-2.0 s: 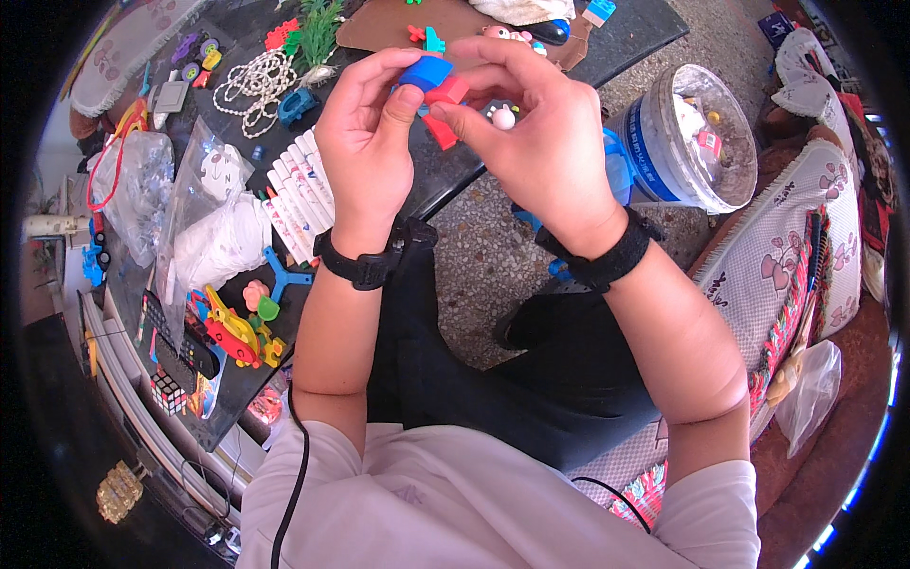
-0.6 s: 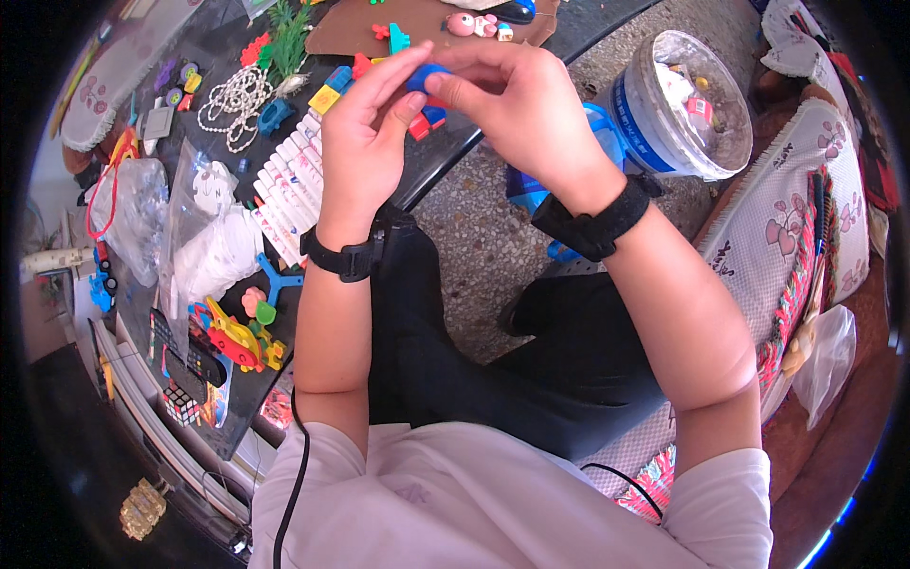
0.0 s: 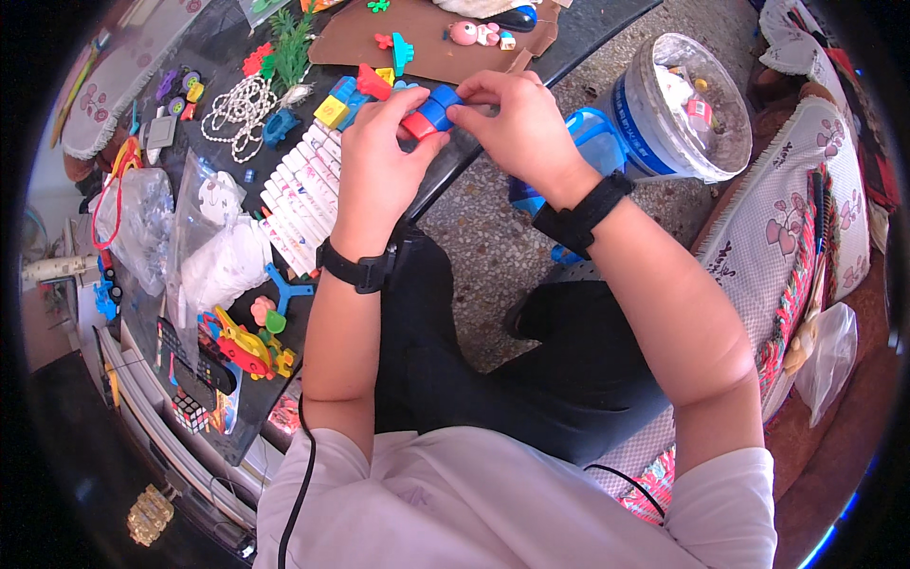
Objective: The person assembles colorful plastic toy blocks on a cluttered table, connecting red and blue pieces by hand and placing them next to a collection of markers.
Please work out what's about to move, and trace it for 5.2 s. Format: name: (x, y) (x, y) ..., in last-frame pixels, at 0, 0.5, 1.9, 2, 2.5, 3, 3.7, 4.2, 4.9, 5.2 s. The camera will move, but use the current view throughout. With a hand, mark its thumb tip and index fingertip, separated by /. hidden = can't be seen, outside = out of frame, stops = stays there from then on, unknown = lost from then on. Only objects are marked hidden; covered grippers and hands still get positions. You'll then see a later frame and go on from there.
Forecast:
blue rounded block: (445, 97) (449, 118) (449, 118) (449, 118) (449, 118) (449, 118) (449, 118) (440, 113) outside (611, 5)
small red brick: hidden hidden hidden hidden hidden hidden hidden hidden (492, 26) (560, 59)
long teal block: (402, 53) (402, 53) (402, 53) (402, 53) (402, 53) (402, 53) (392, 67) (387, 36) outside (615, 14)
lime green toy flower: hidden (506, 102) (506, 102) (506, 102) (505, 104) (503, 106) hidden hidden hidden (467, 62)
small white and pink figurine: (475, 112) (475, 112) hidden hidden hidden (471, 95) hidden hidden hidden (435, 54)
left hand: (435, 137)/(422, 91) (454, 128)/(453, 79) (477, 148)/(478, 110) (470, 149)/(470, 110) (463, 149)/(452, 105) (455, 154)/(450, 113) (450, 157)/(444, 119) (447, 149)/(446, 116) (507, 72)/(360, 25) (600, 125)/(395, 16)
right hand: (451, 118)/(459, 103) (518, 16)/outside (615, 167)/(610, 137) (568, 152)/(555, 117) (492, 146)/(478, 113) (490, 112)/(477, 92) (416, 70)/(396, 58) (396, 49)/(402, 31) (602, 46)/outside (635, 105)/(572, 6)

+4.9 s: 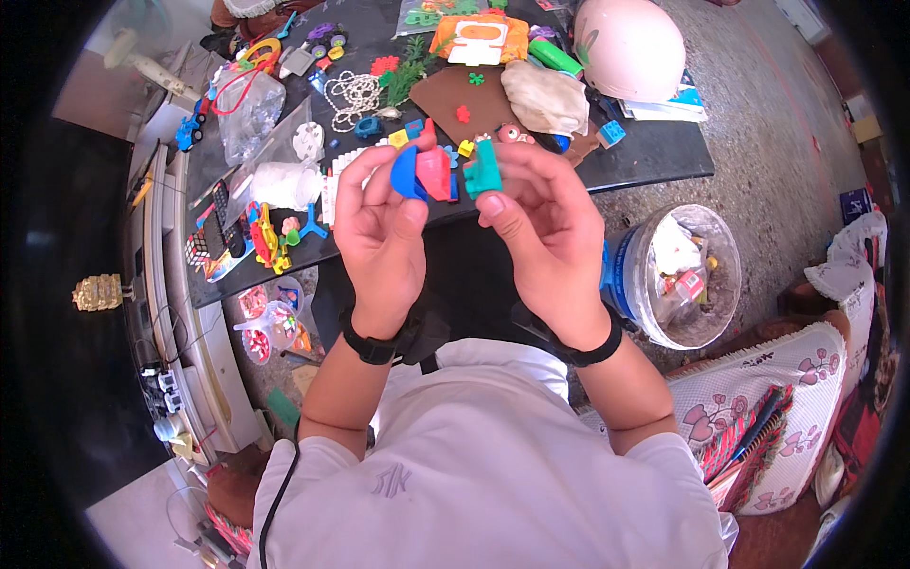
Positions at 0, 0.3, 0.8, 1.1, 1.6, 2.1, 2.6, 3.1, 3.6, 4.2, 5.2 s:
blue rounded block: (405, 172) (395, 202) (385, 212) (369, 224) (398, 217) (473, 186) (454, 169) (372, 176) (353, 184) (357, 176) (422, 201)
small red brick: (434, 174) (423, 206) (417, 223) (402, 228) (437, 224) (510, 195) (489, 172) (392, 179) (375, 186) (380, 177) (436, 203)
long teal block: (483, 169) (457, 194) (467, 209) (445, 209) (485, 200) (548, 181) (524, 152) (420, 173) (392, 183) (437, 176) (474, 176)
left hand: (416, 200)/(387, 147) (407, 236)/(385, 163) (376, 255)/(380, 166) (382, 273)/(356, 179) (419, 270)/(391, 165) (493, 229)/(474, 141) (476, 193)/(460, 132) (379, 173)/(393, 166) (363, 186)/(375, 187) (373, 175)/(380, 175) (426, 223)/(429, 189)
right hand: (476, 202)/(493, 149) (452, 235)/(458, 181) (457, 257)/(464, 198) (436, 257)/(440, 207) (467, 247)/(477, 190) (524, 219)/(535, 173) (507, 194)/(505, 153) (414, 203)/(421, 171) (385, 215)/(391, 199) (432, 201)/(441, 179) (434, 226)/(436, 199)

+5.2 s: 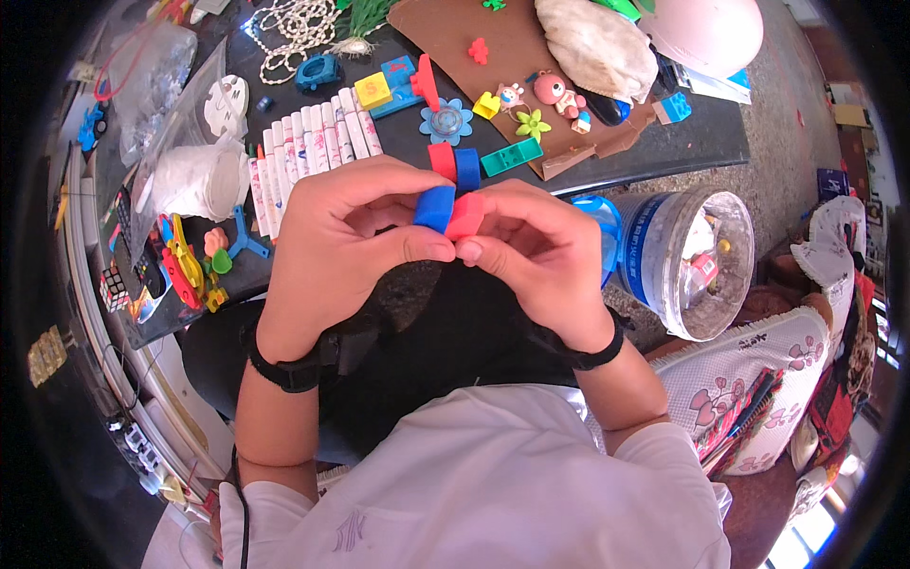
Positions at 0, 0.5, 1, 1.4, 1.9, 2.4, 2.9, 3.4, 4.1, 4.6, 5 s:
blue rounded block: (434, 209) (373, 154) (383, 151) (396, 157) (403, 172) (399, 177) (377, 153) (414, 160) stops
blue rounded block: (468, 168) (468, 168) (468, 168) (468, 168) (468, 168) (468, 168) (468, 168) (506, 150) (494, 147) (489, 87) (471, 99)
small red brick: (465, 216) (514, 189) (483, 169) stops
small red brick: hidden hidden hidden hidden hidden hidden hidden (482, 160) (382, 143) (387, 145) (397, 137)
long teal block: (510, 156) (510, 156) (502, 149) (440, 158) (436, 165) (434, 176) (405, 145) (415, 184) stops
left hand: (448, 251)/(445, 186) (388, 187)/(380, 135) (389, 170)/(387, 121) (402, 184)/(402, 128) (422, 206)/(416, 143) (393, 166)/(405, 132) (384, 164)/(375, 126) (434, 159)/(412, 119) (398, 159)/(399, 125) (388, 146)/(394, 115) (385, 138)/(397, 105)
right hand: (458, 252)/(458, 203) (524, 202)/(525, 177) (530, 165)/(518, 134) (452, 208)/(469, 124) (439, 221)/(437, 155) (434, 218)/(444, 141) (488, 191)/(488, 131) (497, 179)/(515, 120) (481, 176)/(482, 110) (445, 94)/(457, 79) (442, 74)/(465, 75)

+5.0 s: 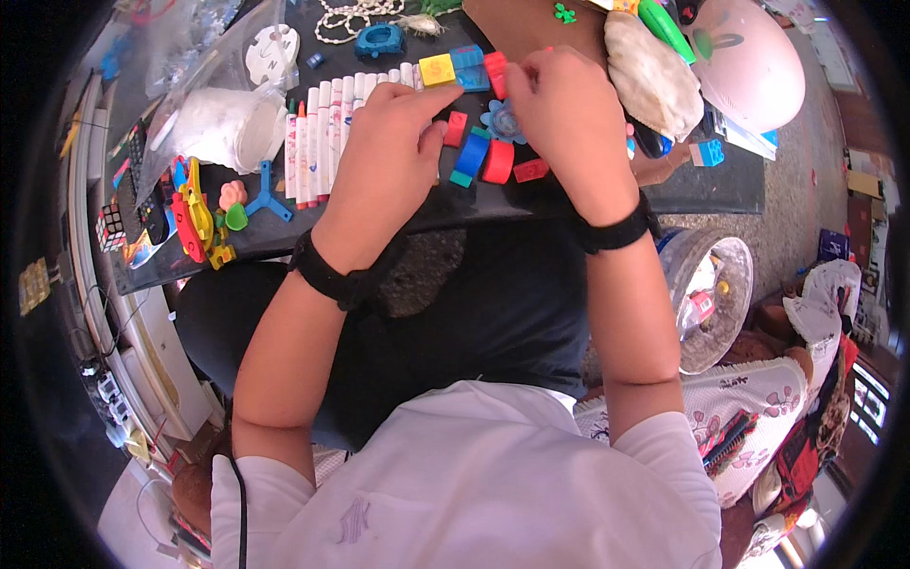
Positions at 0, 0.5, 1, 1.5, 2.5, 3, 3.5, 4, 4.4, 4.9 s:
blue rounded block: (540, 105) (517, 117) (487, 133) (558, 157) (522, 229) (569, 198) (536, 184) (524, 184) (490, 167) (490, 167)
small red brick: hidden hidden hidden hidden hidden hidden hidden (489, 131) (468, 134) (495, 206)
red rounded block: (498, 161) (498, 161) (498, 161) (498, 161) (498, 161) (498, 161) (496, 163) (471, 121) (439, 127) (447, 183)
long red block: (496, 73) (467, 77) (433, 103) (462, 161) (484, 216) (549, 189) (520, 174) (507, 176) (478, 193) (478, 193)
left hand: (438, 123)/(457, 93) (415, 96)/(431, 80) (434, 94)/(433, 70) (456, 161)/(446, 117) (491, 217)/(480, 157) (460, 180)/(466, 130) (477, 196)/(505, 137) (462, 154)/(478, 97) (445, 166)/(459, 91) (446, 214)/(470, 151)
right hand: (507, 73)/(527, 79) (489, 83)/(511, 72) (448, 141)/(455, 69) (497, 199)/(539, 83) (475, 289)/(500, 137) (526, 225)/(564, 172) (508, 214)/(541, 161) (502, 214)/(531, 161) (464, 207)/(503, 121) (493, 232)/(498, 182)

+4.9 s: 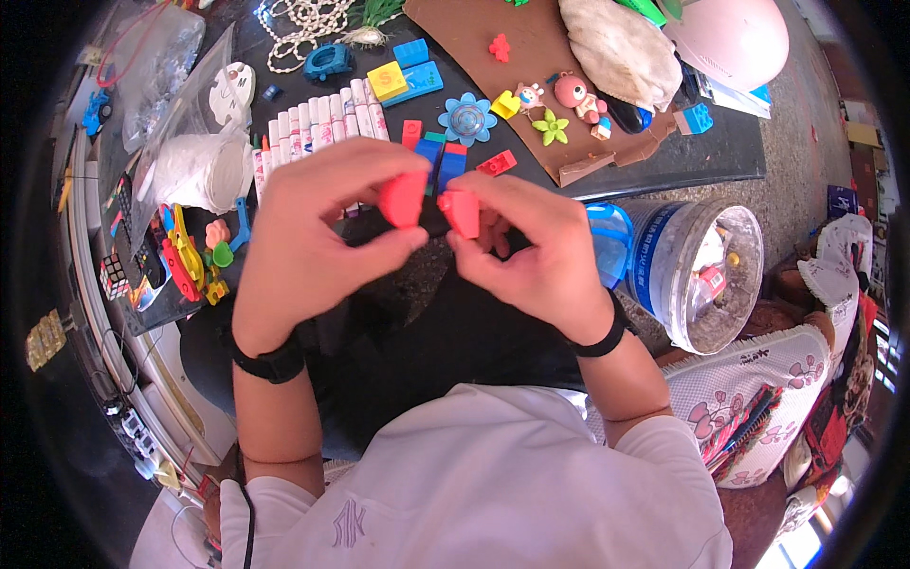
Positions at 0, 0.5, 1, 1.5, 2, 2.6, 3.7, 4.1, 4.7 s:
small red brick: (496, 164) (496, 164) (496, 164) (526, 171) (534, 194) (531, 174) stops
small red brick: (411, 134) (411, 134) (413, 133) (414, 107) (506, 185) (506, 173) stops
small red brick: (459, 212) (533, 170) (577, 163) hidden hidden hidden (536, 178) stops
red rounded block: (402, 198) (332, 129) (365, 123) (338, 105) (411, 128) (480, 155) (399, 137) (349, 137) (414, 150)
left hand: (407, 229)/(420, 161) (359, 150)/(380, 113) (391, 153)/(408, 114) (402, 142)/(405, 87) (495, 193)/(500, 179) (478, 191)/(492, 147) (451, 185)/(458, 119) (411, 197)/(405, 116) (443, 207)/(449, 147)
right hand: (463, 239)/(457, 188) (528, 188)/(538, 147) (528, 186)/(543, 142) (525, 190)/(542, 169) (538, 203)/(555, 196) (556, 176)/(554, 111) (534, 215)/(536, 149) (522, 216)/(515, 156) (520, 208)/(495, 167)

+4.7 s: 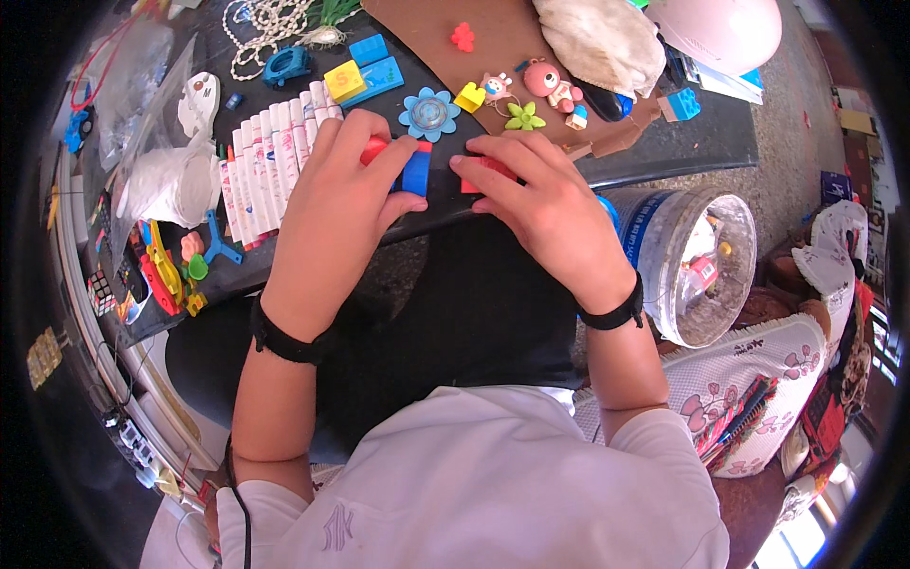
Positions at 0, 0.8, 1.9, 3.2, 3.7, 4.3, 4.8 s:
red rounded block: (374, 152) (356, 151) (374, 158) (421, 171) (454, 155) (440, 160) (427, 159)
left hand: (410, 209)/(411, 146) (403, 200)/(393, 133) (405, 196)/(408, 138) (428, 194)/(412, 115) (433, 192)/(428, 97) (439, 189)/(434, 96) (431, 186)/(428, 111)
right hand: (492, 206)/(461, 164) (499, 197)/(470, 169) (473, 187)/(440, 149) (434, 186)/(422, 141) (460, 175)/(462, 136) (457, 173)/(447, 142) (450, 173)/(438, 142)

